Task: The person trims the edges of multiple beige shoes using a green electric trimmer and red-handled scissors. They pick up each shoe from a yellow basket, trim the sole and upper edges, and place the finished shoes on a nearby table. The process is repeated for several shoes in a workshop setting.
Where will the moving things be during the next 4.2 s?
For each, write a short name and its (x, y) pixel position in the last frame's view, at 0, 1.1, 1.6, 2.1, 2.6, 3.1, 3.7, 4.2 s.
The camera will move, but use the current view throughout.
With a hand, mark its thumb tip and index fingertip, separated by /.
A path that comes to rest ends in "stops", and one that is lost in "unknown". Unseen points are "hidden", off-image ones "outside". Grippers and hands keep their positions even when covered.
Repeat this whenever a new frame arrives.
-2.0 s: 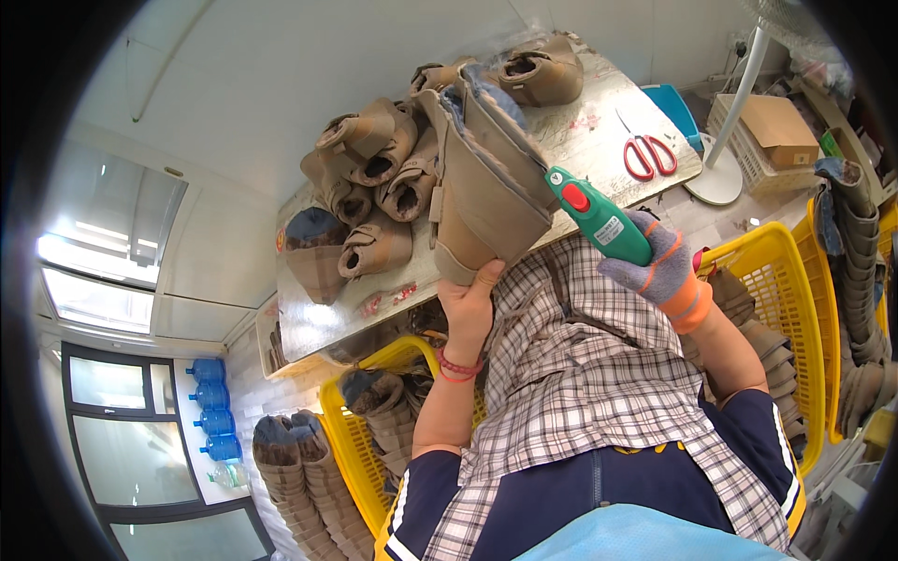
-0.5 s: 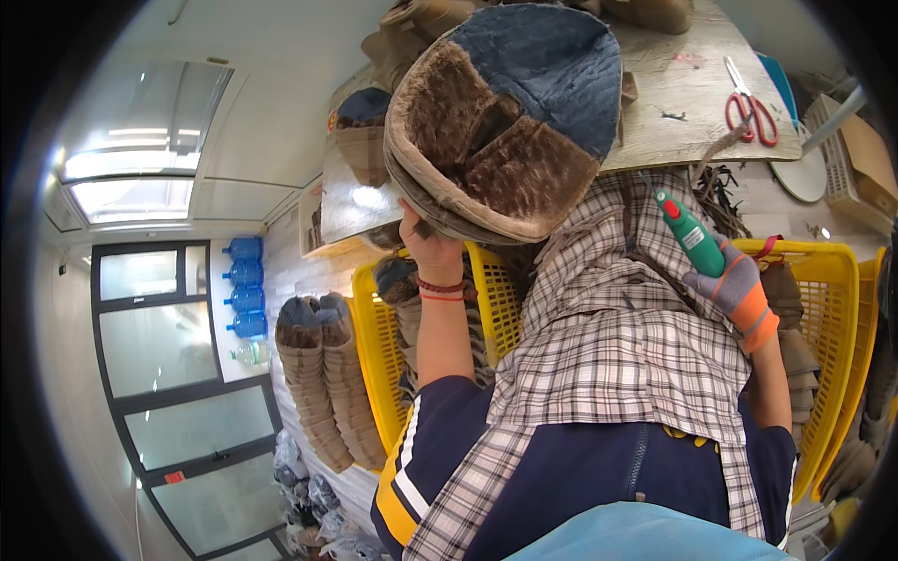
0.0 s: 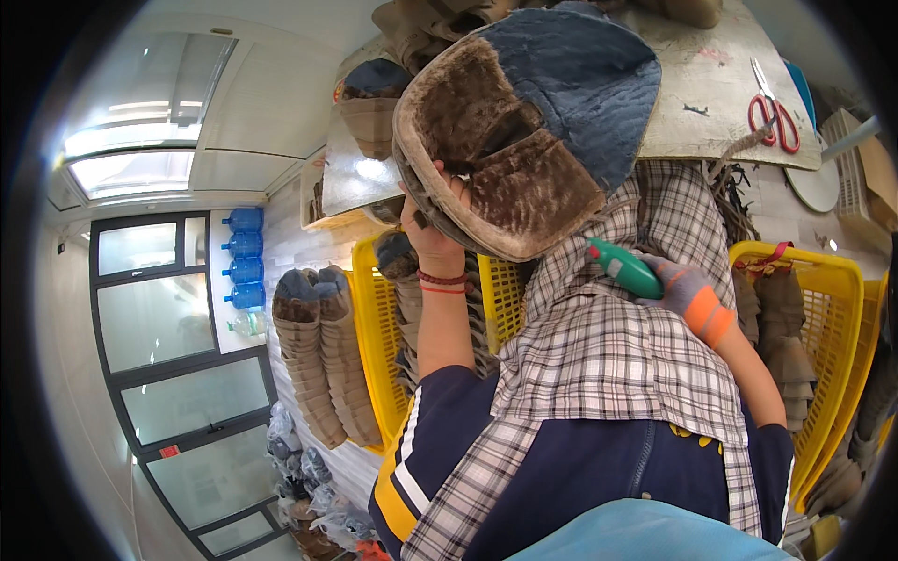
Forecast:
green electric trimmer: (626, 269) (652, 279) (652, 279) (652, 279) (652, 279) (652, 279) (596, 266) (585, 246)
red-handled scissors: (769, 109) (768, 126) (686, 162) (673, 160) (720, 132) (763, 113) (769, 119) (769, 119)
beige fur-lined shoe upper: (522, 133) (629, 190) (635, 202) (643, 206) (644, 206) (534, 40) outside outside
beige fur-lined shoe upper: (428, 208) (524, 215) (536, 212) (541, 214) (532, 217) (439, 93) outside (448, 98)
left hand: (393, 184)/(431, 166) (510, 185)/(533, 181) (520, 179)/(548, 174) (527, 176)/(557, 171) (508, 179)/(540, 171) (383, 128)/(380, 104) outside (352, 138)/(376, 118)
right hand: (638, 301)/(639, 261) (782, 158)/(790, 146) (721, 172)/(721, 139) (706, 165)/(705, 141) (738, 148)/(744, 115) (777, 126)/(782, 118) (623, 292)/(635, 264) (607, 270)/(612, 247)

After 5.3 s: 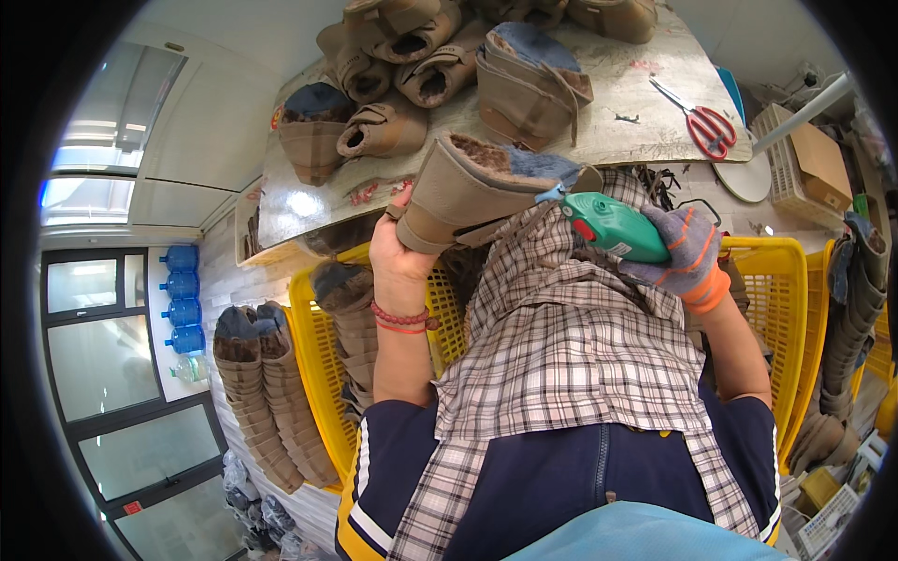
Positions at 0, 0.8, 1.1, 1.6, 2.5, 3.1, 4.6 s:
green electric trimmer: (617, 229) (572, 214) (577, 198) (597, 158) (543, 292) (571, 292) (571, 292)
beige fur-lined shoe upper: (477, 189) (434, 160) (434, 145) (478, 141) (430, 190) (478, 173) (444, 147)
left hand: (402, 192)/(422, 174) (434, 238)/(419, 195) (482, 228)/(478, 209) (491, 241)/(496, 211) (334, 222)/(353, 226) (353, 179)/(378, 184) (474, 231)/(463, 212)
right hand: (626, 264)/(647, 210) (585, 268)/(599, 209) (588, 254)/(604, 200) (606, 208)/(613, 190) (571, 297)/(575, 272) (705, 125)/(710, 111) (707, 142)/(719, 145)

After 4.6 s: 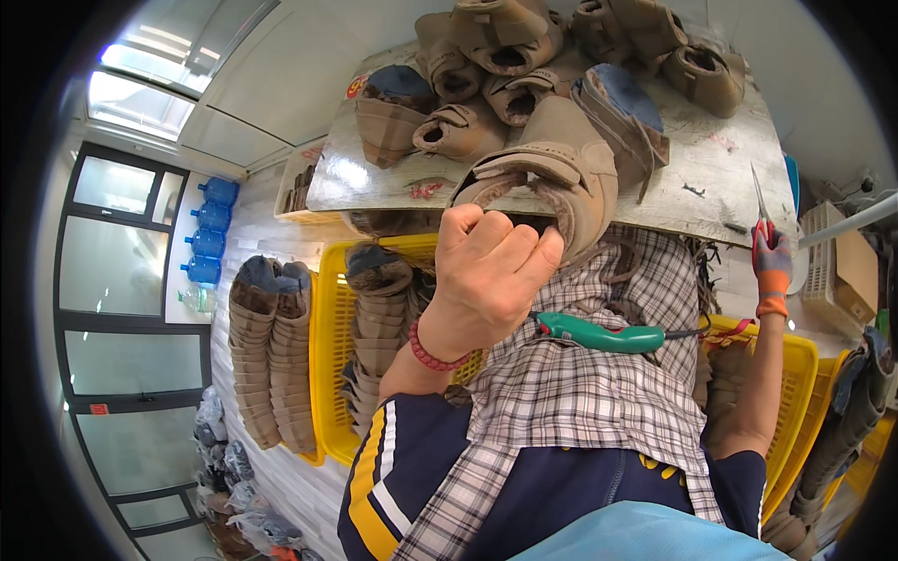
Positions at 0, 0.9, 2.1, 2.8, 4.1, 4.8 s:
green electric trimmer: (599, 335) (599, 335) (599, 335) (599, 335) (644, 297) (706, 286)
beige fur-lined shoe upper: (550, 175) (471, 152) (493, 125) (636, 116) stops
beige fur-lined shoe upper: (627, 140) (627, 140) (646, 159) (676, 182) (507, 201) (570, 221)
beige fur-lined shoe upper: (626, 101) (626, 101) (670, 120) (717, 161) stops
left hand: (549, 259)/(548, 239) (486, 212)/(468, 203) (430, 197)/(429, 176) (639, 170)/(629, 165) (426, 217)/(445, 199) (480, 214)/(501, 203)
right hand: (760, 229)/(770, 233) (682, 162)/(693, 150) (664, 184)/(663, 153) (704, 176)/(696, 163) (644, 323)/(667, 304) (697, 316)/(727, 275)

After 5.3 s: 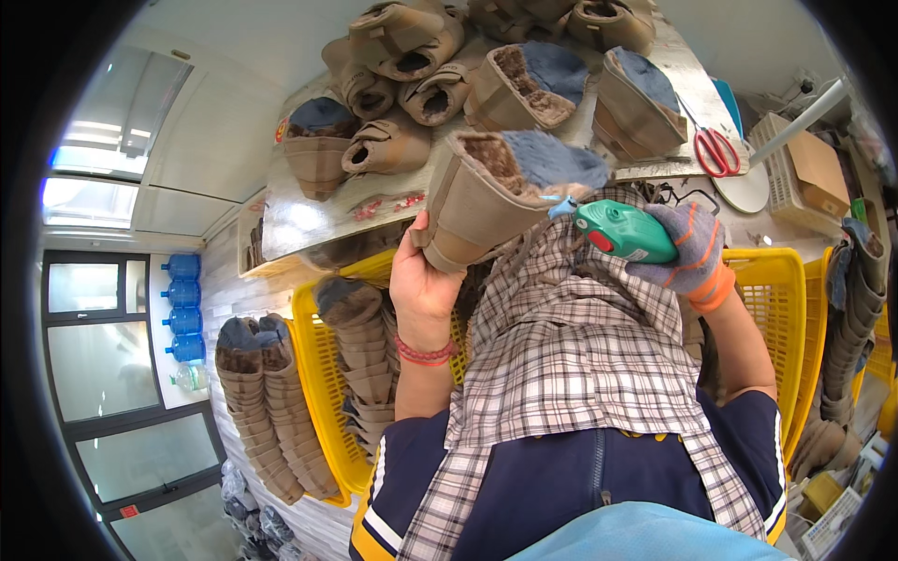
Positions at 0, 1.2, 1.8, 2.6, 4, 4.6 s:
green electric trimmer: (626, 231) (587, 184) (650, 159) (558, 300) stops
beige fur-lined shoe upper: (498, 196) (438, 132) (478, 156) (434, 199) (468, 9) (471, 18)
left hand: (415, 217)/(433, 194) (489, 229)/(495, 211) (443, 251)/(436, 220) (350, 254)/(367, 241) (469, 65)/(456, 27) (483, 138)/(484, 136)
right hand: (630, 268)/(648, 212) (587, 232)/(606, 188) (650, 198)/(658, 180) (573, 326)/(583, 291) (569, 315)/(578, 290) (636, 150)/(646, 133)

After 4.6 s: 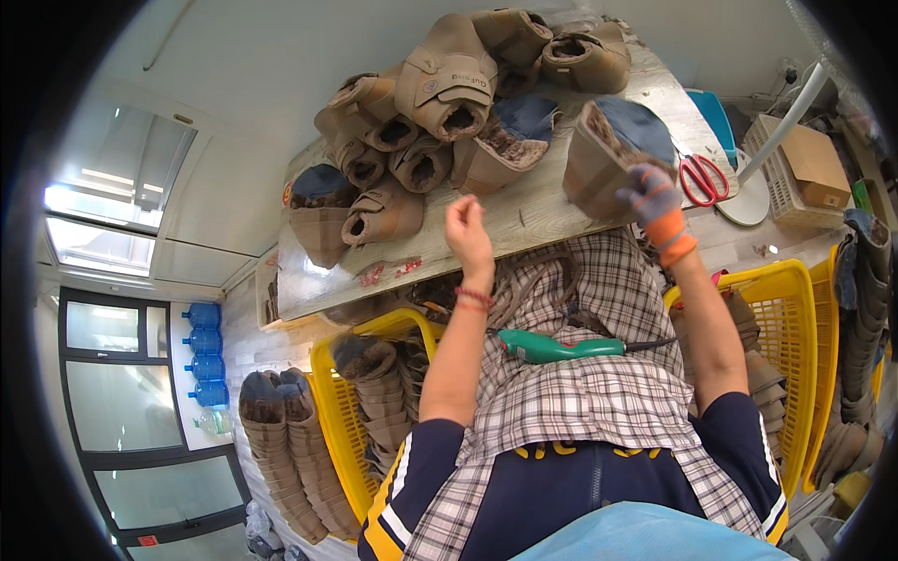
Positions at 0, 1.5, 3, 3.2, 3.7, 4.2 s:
green electric trimmer: (561, 348) (610, 275) (550, 261) (552, 248) (577, 221) (577, 294)
beige fur-lined shoe upper: (616, 157) (464, 266) (420, 227) (408, 219) (467, 218) (392, 250)
left hand: (475, 203)/(476, 199) (395, 282)/(414, 268) (475, 302)/(470, 284) (483, 291)/(480, 274) (502, 309)/(517, 282) (337, 322)/(341, 298)
right hand: (621, 194)/(629, 175) (621, 310)/(641, 267) (562, 309)/(583, 260) (561, 295)/(583, 253) (589, 265)/(602, 248) (584, 325)/(605, 302)

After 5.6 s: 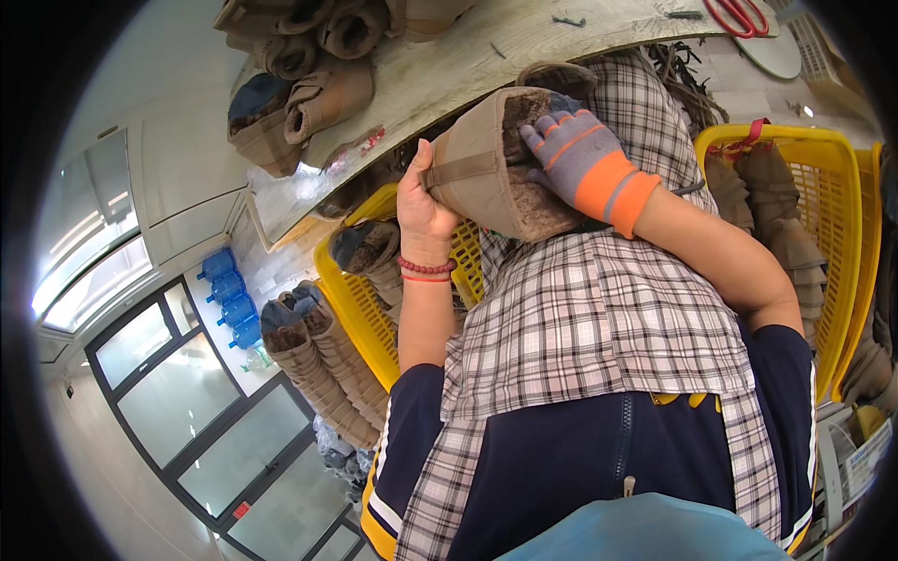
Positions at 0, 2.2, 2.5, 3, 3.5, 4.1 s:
beige fur-lined shoe upper: hidden (502, 31) outside (596, 1) outside outside
beige fur-lined shoe upper: outside outside outside outside outside (387, 44)
beige fur-lined shoe upper: (502, 164) outside outside (726, 6) (781, 25) outside
left hand: (415, 143)/(454, 127) (491, 59)/(484, 31) (487, 26)/(482, 3) outside (410, 7)/(390, 22) (370, 81)/(390, 43)
right hand: (538, 161)/(530, 131) (553, 16)/(532, 3) (602, 5)/outside (597, 3)/outside outside (513, 6)/outside

